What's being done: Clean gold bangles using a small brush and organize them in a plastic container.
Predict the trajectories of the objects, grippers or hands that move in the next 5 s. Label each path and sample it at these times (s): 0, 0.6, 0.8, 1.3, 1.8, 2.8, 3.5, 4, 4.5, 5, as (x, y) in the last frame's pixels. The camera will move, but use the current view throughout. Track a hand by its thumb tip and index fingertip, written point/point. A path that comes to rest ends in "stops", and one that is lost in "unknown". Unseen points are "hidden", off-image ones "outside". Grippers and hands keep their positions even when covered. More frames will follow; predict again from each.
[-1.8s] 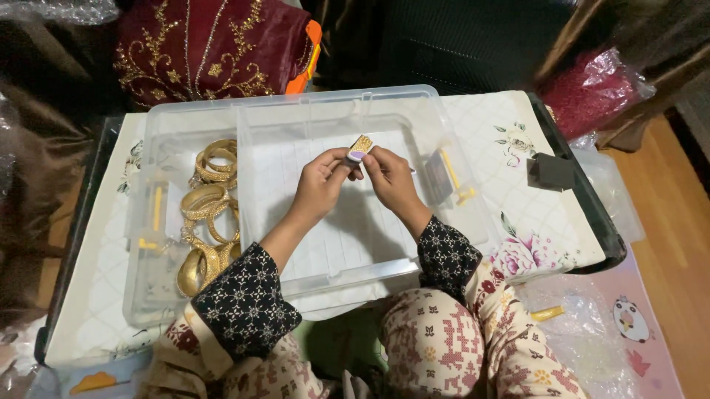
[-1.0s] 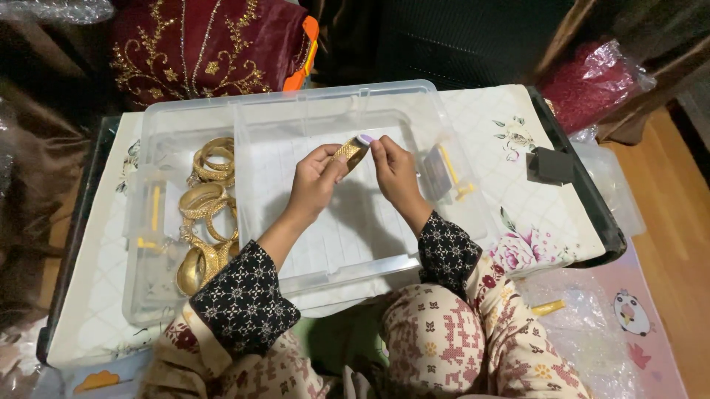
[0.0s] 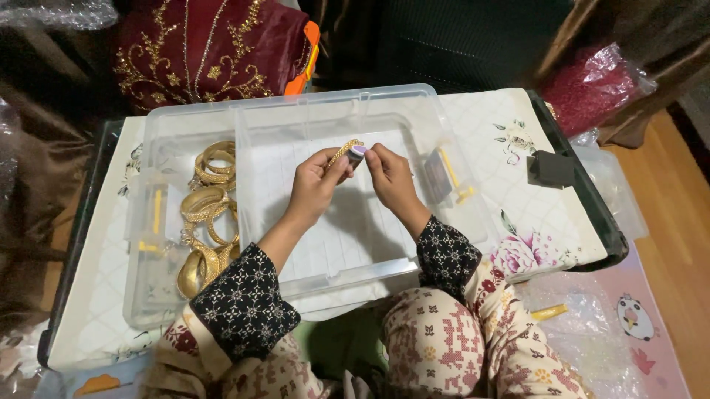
textured gold bangle: (344, 152) (349, 162) (341, 161) (347, 153) (347, 155) (358, 147) (349, 156) (343, 151) (341, 160) (345, 170)
left hand: (346, 157)/(352, 154) (351, 169)/(356, 161) (349, 166)/(353, 160) (352, 171)/(358, 158) (353, 170)/(354, 159) (354, 167)/(358, 152) (342, 158)/(349, 152) (345, 158)/(347, 152) (354, 170)/(358, 158) (350, 171)/(357, 158)

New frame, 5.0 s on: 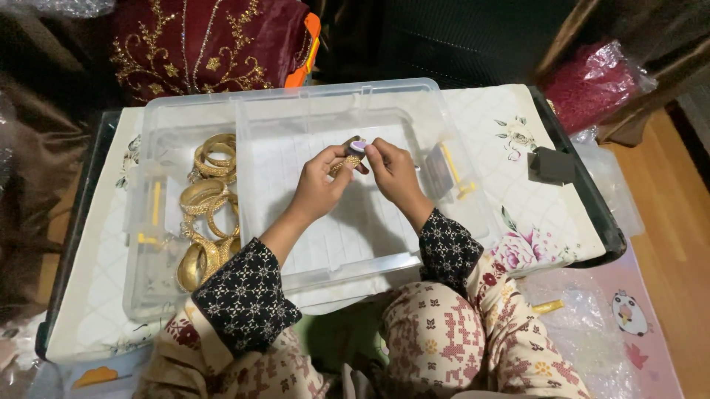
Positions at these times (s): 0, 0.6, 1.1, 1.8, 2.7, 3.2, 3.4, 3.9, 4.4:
textured gold bangle: (346, 163) (355, 158) (352, 157) (351, 146) (345, 148) (350, 151) (351, 153) (341, 152) (340, 153)
purple and white toothbrush: (359, 146) (374, 136) (360, 142) (359, 149) (359, 148) (368, 135) (372, 134) (365, 142) (354, 150)
left hand: (351, 165)/(358, 151) (352, 168)/(358, 155) (348, 164)/(355, 154) (346, 157)/(354, 152) (335, 147)/(346, 142) (342, 152)/(346, 153) (343, 150)/(347, 155) (346, 154)/(347, 156) (353, 160)/(351, 159)
right hand: (366, 146)/(376, 166) (361, 142)/(355, 130) (366, 142)/(360, 126) (365, 145)/(364, 127) (357, 147)/(363, 129) (374, 135)/(380, 121) (382, 132)/(380, 114) (371, 140)/(376, 119) (361, 147)/(370, 119)

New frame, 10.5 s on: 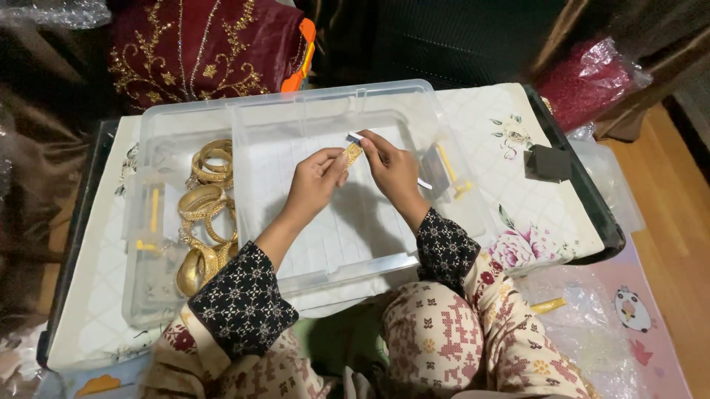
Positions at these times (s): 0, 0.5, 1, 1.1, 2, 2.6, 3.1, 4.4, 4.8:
textured gold bangle: (349, 155) (334, 161) (343, 154) (348, 151) (344, 150) (336, 150) (335, 138) (329, 154) (332, 153)
purple and white toothbrush: (357, 139) (347, 148) (355, 137) (361, 134) (357, 134) (370, 130) (341, 160) (335, 167) (334, 174)
left hand: (345, 159)/(353, 155) (348, 163)/(351, 152) (343, 159)/(346, 149) (344, 158)/(347, 148) (339, 158)/(341, 148) (323, 145)/(329, 144) (320, 143)/(323, 149) (316, 141)/(316, 158) (327, 145)/(324, 151)
right hand: (362, 142)/(359, 132) (350, 152)/(346, 135) (363, 141)/(358, 129) (368, 139)/(364, 132) (362, 141)/(360, 123) (376, 136)/(368, 127) (347, 160)/(351, 175) (341, 166)/(345, 180) (338, 174)/(345, 181)

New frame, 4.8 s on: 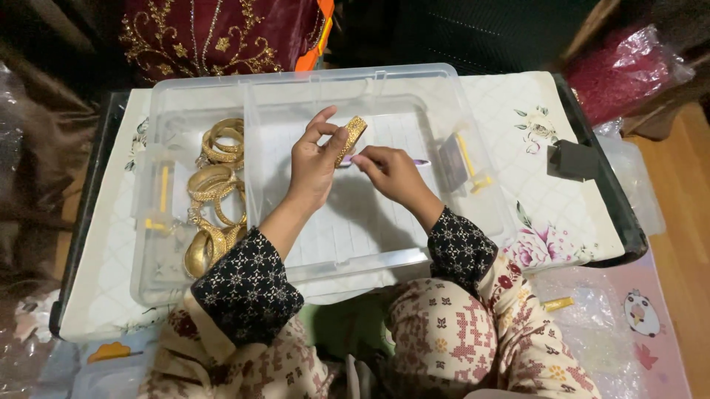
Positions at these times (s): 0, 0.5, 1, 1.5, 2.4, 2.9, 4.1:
purple and white toothbrush: (349, 160) (360, 139) (344, 160) (351, 148) (370, 135) (371, 132) (357, 151)
left hand: (345, 129)/(341, 135) (346, 129)/(345, 126) (333, 124)/(346, 119) (333, 126)/(346, 119) (344, 129)/(353, 126) (352, 132)/(358, 126) (345, 131)/(350, 117)
right hand: (354, 160)/(360, 168) (368, 141)/(377, 146) (348, 162)/(356, 169) (358, 152)/(364, 160) (369, 133)/(376, 135) (370, 134)/(378, 138) (360, 152)/(363, 172)

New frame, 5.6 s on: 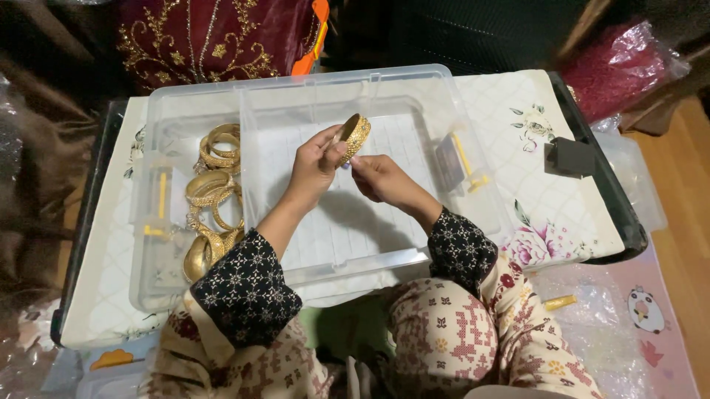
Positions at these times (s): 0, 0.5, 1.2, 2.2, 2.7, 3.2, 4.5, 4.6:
purple and white toothbrush: (347, 163) (356, 149) (371, 134) (360, 150) (343, 161) (361, 149) (365, 138) (359, 141)
left hand: (349, 138)/(349, 121) (344, 137)/(347, 127) (344, 133)/(354, 149) (341, 135)/(347, 125) (328, 130)/(349, 136) (354, 138)/(357, 127) (347, 134)/(348, 140) (342, 132)/(344, 146)
right hand: (351, 156)/(369, 180) (355, 151)/(364, 170) (371, 135)/(380, 143) (369, 141)/(377, 171) (350, 162)/(366, 186) (363, 149)/(372, 175) (369, 141)/(381, 162) (362, 148)/(375, 164)

